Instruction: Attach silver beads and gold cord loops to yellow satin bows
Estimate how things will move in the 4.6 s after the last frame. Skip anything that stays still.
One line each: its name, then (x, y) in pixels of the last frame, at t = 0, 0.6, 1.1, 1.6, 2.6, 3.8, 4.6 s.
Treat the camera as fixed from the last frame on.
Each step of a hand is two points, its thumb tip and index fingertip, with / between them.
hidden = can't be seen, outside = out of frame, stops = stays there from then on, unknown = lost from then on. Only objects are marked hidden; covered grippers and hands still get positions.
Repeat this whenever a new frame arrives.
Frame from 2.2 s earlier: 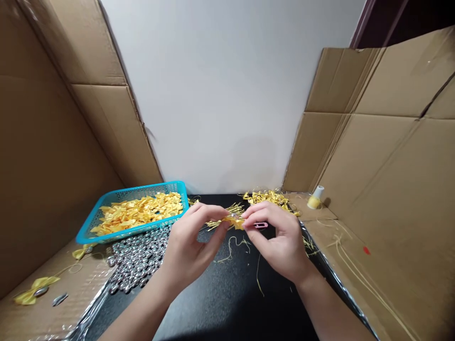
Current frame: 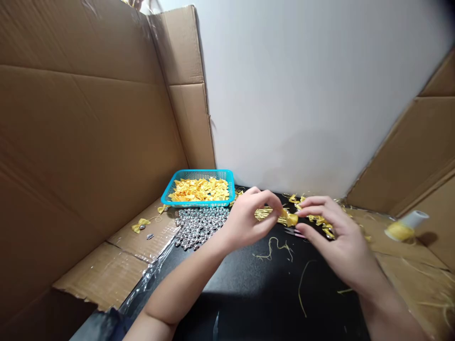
yellow satin bow: (289, 218) (290, 219) (291, 212) (296, 220) (292, 216) (301, 224) (284, 202)
silver bead: hidden hidden (290, 206) hidden hidden (302, 213) (292, 227)
left hand: (277, 211)/(282, 216) (277, 212)/(282, 219) (276, 205)/(279, 211) (283, 218)/(285, 218) (288, 214)/(286, 209) (283, 221)/(292, 227) (274, 201)/(273, 205)
right hand: (300, 221)/(301, 221) (298, 218)/(299, 227) (307, 225)/(308, 221) (298, 223)/(298, 221) (296, 217)/(294, 219) (316, 229)/(308, 222) (287, 224)/(287, 219)

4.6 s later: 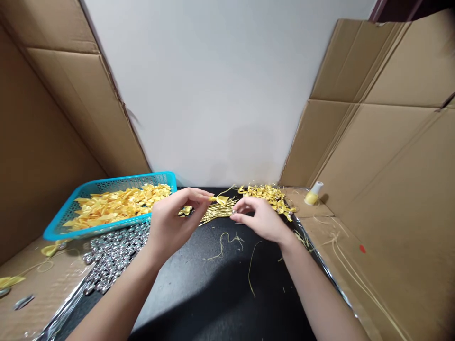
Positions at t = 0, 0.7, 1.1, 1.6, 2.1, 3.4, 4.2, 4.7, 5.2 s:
yellow satin bow: (218, 200) (226, 209) (236, 224) (221, 202) (226, 207) (226, 209) (221, 204) (232, 211) (235, 216)
left hand: (208, 202)/(207, 206) (217, 211)/(222, 212) (227, 221)/(229, 227) (223, 206)/(219, 205) (226, 210)/(222, 209) (226, 212)/(224, 212) (220, 205)/(223, 200) (232, 214)/(233, 209) (229, 221)/(231, 211)
right hand: (229, 220)/(229, 215) (229, 213)/(224, 209) (229, 214)/(245, 229) (255, 202)/(253, 220) (226, 214)/(230, 216) (227, 211)/(231, 214) (298, 196)/(301, 203) (294, 206)/(295, 209) (242, 217)/(240, 225)

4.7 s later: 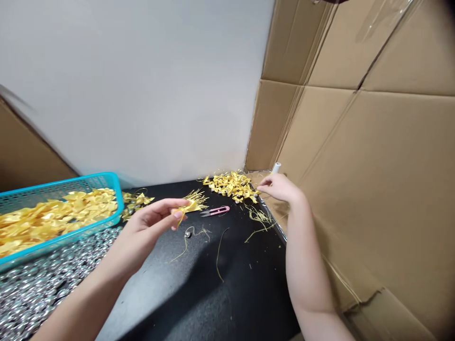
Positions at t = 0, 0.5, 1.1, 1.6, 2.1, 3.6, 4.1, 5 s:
yellow satin bow: (186, 208) (185, 214) (185, 222) (189, 215) (193, 254) (190, 276) stops
left hand: (184, 213)/(188, 205) (177, 221)/(179, 210) (186, 224)/(185, 233) (187, 220)/(187, 225) (187, 264)/(191, 265) (208, 231)/(209, 225) (207, 227)/(208, 232) (194, 206)/(192, 216)
right hand: (255, 191)/(256, 193) (193, 214)/(192, 223) (185, 230)/(198, 237) (194, 213)/(201, 223) (224, 260)/(220, 252) (216, 219)/(218, 222) (225, 226)/(224, 228) (207, 222)/(206, 220)

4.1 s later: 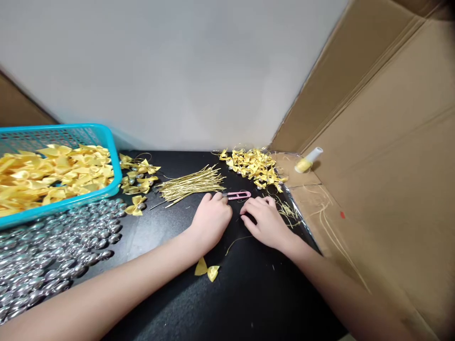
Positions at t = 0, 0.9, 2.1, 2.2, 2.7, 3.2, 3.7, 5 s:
thin gold cord: hidden (203, 231) (173, 202) (176, 207) (178, 222) (188, 208) (194, 215) outside
left hand: (223, 213)/(224, 219) (219, 195)/(212, 205) (180, 183)/(177, 180) (179, 184)/(171, 168) (174, 194)/(164, 187) (176, 194)/(166, 181) (202, 196)/(187, 219) (246, 222)/(232, 223)
right hand: (245, 215)/(243, 217) (230, 215)/(229, 212) (201, 187)/(189, 187) (205, 183)/(190, 189) (180, 204)/(183, 202) (187, 196)/(192, 198) (198, 192)/(204, 199) outside

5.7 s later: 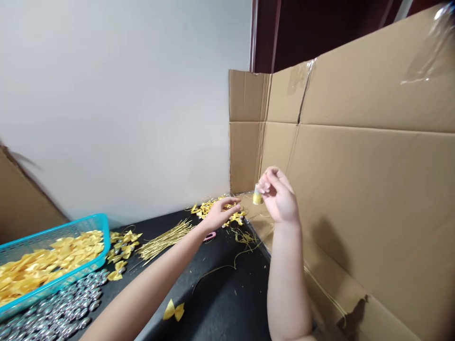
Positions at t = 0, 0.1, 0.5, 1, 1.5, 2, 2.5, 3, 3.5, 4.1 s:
thin gold cord: (250, 192) (246, 197) (227, 202) (222, 209) (220, 214) (207, 212) (222, 228) (224, 206) (227, 205) (227, 207)
left hand: (243, 206)/(244, 204) (241, 200)/(245, 201) (228, 194)/(232, 202) (215, 231)/(214, 242) (198, 251)/(200, 261) (173, 238)/(172, 254) (206, 300)/(204, 304) (196, 245)/(199, 247) (229, 235)/(229, 233) (226, 231)/(230, 236)
right hand: (266, 172)/(269, 178) (250, 177)/(253, 182) (226, 188)/(228, 192) (230, 180)/(235, 183) (238, 176)/(244, 178) (234, 178)/(240, 180) (230, 177)/(237, 180) (227, 176)/(232, 180) (230, 175)/(235, 179) (234, 173)/(239, 178)

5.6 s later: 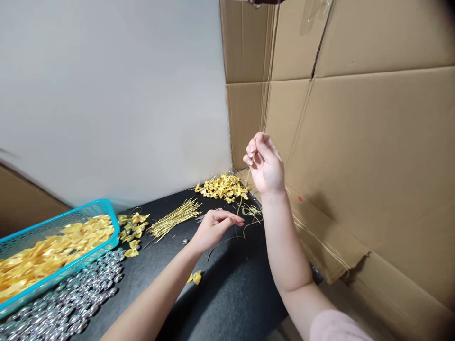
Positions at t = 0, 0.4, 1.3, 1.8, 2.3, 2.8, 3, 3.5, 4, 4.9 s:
thin gold cord: (245, 186) (244, 186) (170, 193) (120, 196) (116, 203) (120, 204) (122, 200) (117, 198) (114, 194) (162, 191)
left hand: (235, 217)/(242, 226) (237, 219)/(240, 227) (165, 167)/(171, 172) (83, 153)/(87, 158) (74, 152)/(88, 153) (81, 154)/(84, 157) (72, 155)/(76, 157) (57, 157)/(60, 157) (41, 156)/(45, 158) (159, 189)/(160, 196)
right hand: (255, 138)/(256, 145) (253, 139)/(254, 144) (155, 175)/(160, 182) (131, 208)/(139, 210) (135, 215)/(132, 215) (136, 219)/(137, 220) (138, 213)/(142, 212) (144, 208)/(151, 207) (158, 198)/(168, 198) (164, 192)/(168, 191)

